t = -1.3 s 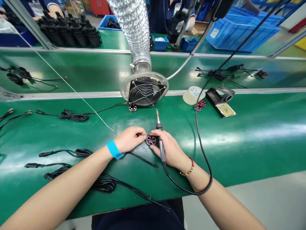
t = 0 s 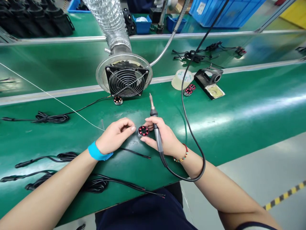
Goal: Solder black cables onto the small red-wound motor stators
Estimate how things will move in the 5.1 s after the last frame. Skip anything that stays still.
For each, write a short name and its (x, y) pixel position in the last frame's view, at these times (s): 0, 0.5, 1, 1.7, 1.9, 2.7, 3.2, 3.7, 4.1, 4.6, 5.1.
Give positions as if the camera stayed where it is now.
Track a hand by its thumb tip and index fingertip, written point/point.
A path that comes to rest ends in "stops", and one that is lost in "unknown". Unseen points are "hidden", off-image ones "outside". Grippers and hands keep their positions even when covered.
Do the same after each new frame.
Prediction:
grey soldering iron: (157, 132) (160, 129) (152, 135) (151, 138) (152, 137) (162, 130) (163, 130) (162, 132) (163, 133) (173, 129) (186, 131)
coiled black cable: (68, 157) (69, 156) (69, 156) (71, 156) (70, 156) (72, 155) (73, 155) (74, 155) (75, 155) (76, 151) (85, 148)
silver solder wire: (72, 109) (75, 106) (76, 102) (73, 119) (76, 105) (75, 108) (77, 112) (79, 113) (84, 109) (79, 117) (89, 120)
left hand: (136, 126)/(134, 129) (138, 133)/(137, 130) (135, 129)/(133, 133) (136, 126)/(134, 131) (134, 125)/(133, 130) (140, 132)/(136, 137) (141, 134)/(138, 140) (142, 132)/(139, 138) (144, 134)/(142, 139) (138, 128)/(136, 133) (137, 129)/(136, 133)
right hand: (141, 139)/(144, 121) (142, 133)/(149, 116) (141, 138)/(139, 122) (143, 138)/(136, 124) (147, 136)/(138, 123) (147, 130)/(150, 114) (147, 131)/(152, 115) (146, 133)/(150, 119) (146, 134)/(150, 120) (154, 125)/(151, 116) (161, 124)/(162, 130)

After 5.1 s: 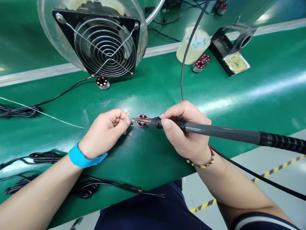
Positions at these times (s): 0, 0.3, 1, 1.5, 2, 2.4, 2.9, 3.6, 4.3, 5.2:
grey soldering iron: (201, 128) (201, 130) (172, 127) (149, 124) (146, 126) (152, 124) (150, 125) (178, 128) (197, 132) (147, 127)
silver solder wire: (48, 116) (50, 118) (52, 119) (48, 114) (41, 111) (46, 100) (50, 103) (56, 106) (58, 107) (56, 106)
right hand: (161, 117)/(161, 125) (159, 118)/(160, 126) (145, 121)/(140, 101) (139, 119)/(127, 108) (136, 123)/(125, 113) (135, 124)/(130, 107) (140, 126)/(128, 111) (149, 121)/(144, 113) (161, 126)/(158, 131) (140, 123)/(126, 112)

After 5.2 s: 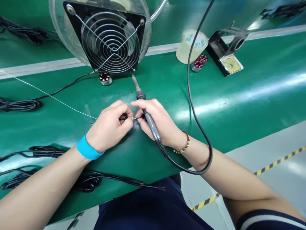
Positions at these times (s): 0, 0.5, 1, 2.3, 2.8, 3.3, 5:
grey soldering iron: (149, 121) (152, 120) (156, 117) (152, 118) (153, 114) (151, 111) (155, 115)
red-wound motor stator: (144, 117) (146, 117) (148, 116) (145, 118) (139, 117) (133, 116) (137, 113)
coiled black cable: (46, 151) (44, 151) (45, 151) (53, 151) (60, 149) (65, 150) (65, 150)
silver solder wire: (57, 100) (50, 100) (52, 92) (45, 66) stops
left hand: (130, 117)/(131, 121) (133, 115)/(133, 117) (135, 117)/(134, 118) (132, 116)/(134, 117) (132, 120)/(135, 123) (106, 107)/(116, 83) unknown
right hand: (142, 117)/(129, 106) (143, 117)/(133, 104) (142, 117)/(136, 101) (140, 118)/(132, 103) (132, 117)/(137, 107) (134, 118)/(138, 103) (141, 111)/(134, 101)

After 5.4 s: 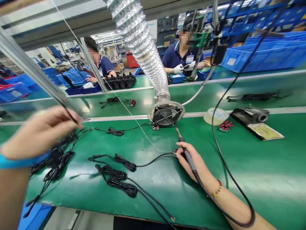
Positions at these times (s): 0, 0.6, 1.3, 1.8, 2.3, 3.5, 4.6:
grey soldering iron: (189, 160) (188, 158) (189, 157) (189, 156) (190, 156) (192, 152) (215, 163)
coiled black cable: (125, 162) (125, 162) (123, 159) (123, 158) (123, 158) (121, 158) (121, 157)
silver solder wire: (134, 118) (134, 118) (127, 122) (132, 124) (134, 125) (135, 126) (143, 132)
bunch of black cables: (91, 126) (113, 171) (116, 161) stops
right hand: (179, 153)/(175, 144) (180, 153)/(176, 145) (179, 154)/(177, 144) (179, 153)/(177, 142) (179, 154)/(178, 142) (183, 148)/(180, 138) (191, 153)/(192, 158)

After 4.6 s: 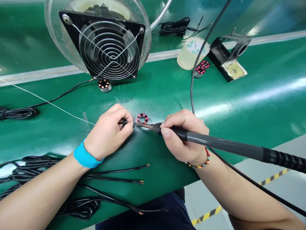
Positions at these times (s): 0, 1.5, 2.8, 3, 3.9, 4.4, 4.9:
grey soldering iron: (203, 139) (150, 129) (164, 128) (165, 129) (161, 107) hidden hidden
red-wound motor stator: (142, 119) (142, 124) (83, 94) (92, 94) outside hidden hidden
coiled black cable: (41, 162) (23, 172) (65, 163) (69, 160) (64, 91) (61, 89) hidden
copper-red motor stator: (104, 85) (104, 85) (103, 88) (106, 87) (81, 32) hidden hidden
coiled black cable: (18, 113) (18, 113) (18, 113) (15, 113) (66, 98) (70, 94) hidden
left hand: (128, 121)/(130, 126) (130, 121)/(129, 125) (103, 95)/(98, 83) (111, 102)/(108, 87) (60, 22)/(51, 12) (47, 91)/(43, 88) outside
right hand: (162, 127)/(163, 134) (140, 125)/(131, 108) (156, 120)/(146, 106) (156, 122)/(145, 107) (157, 105)/(148, 97) unknown

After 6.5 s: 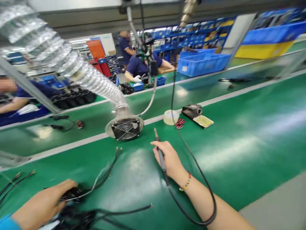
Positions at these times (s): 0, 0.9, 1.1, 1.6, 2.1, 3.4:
grey soldering iron: (161, 158) (159, 156) (159, 157) (165, 158) (178, 135) (149, 176)
silver solder wire: hidden (79, 208) hidden hidden hidden (71, 159)
coiled black cable: hidden (120, 207) (140, 203) stops
red-wound motor stator: (179, 125) (179, 125) (179, 125) (179, 125) hidden (140, 173)
right hand: (155, 149)/(149, 144) (154, 149)/(151, 143) (152, 151)/(151, 145) (162, 153)/(155, 146) (178, 133)/(172, 131) (139, 178)/(138, 166)

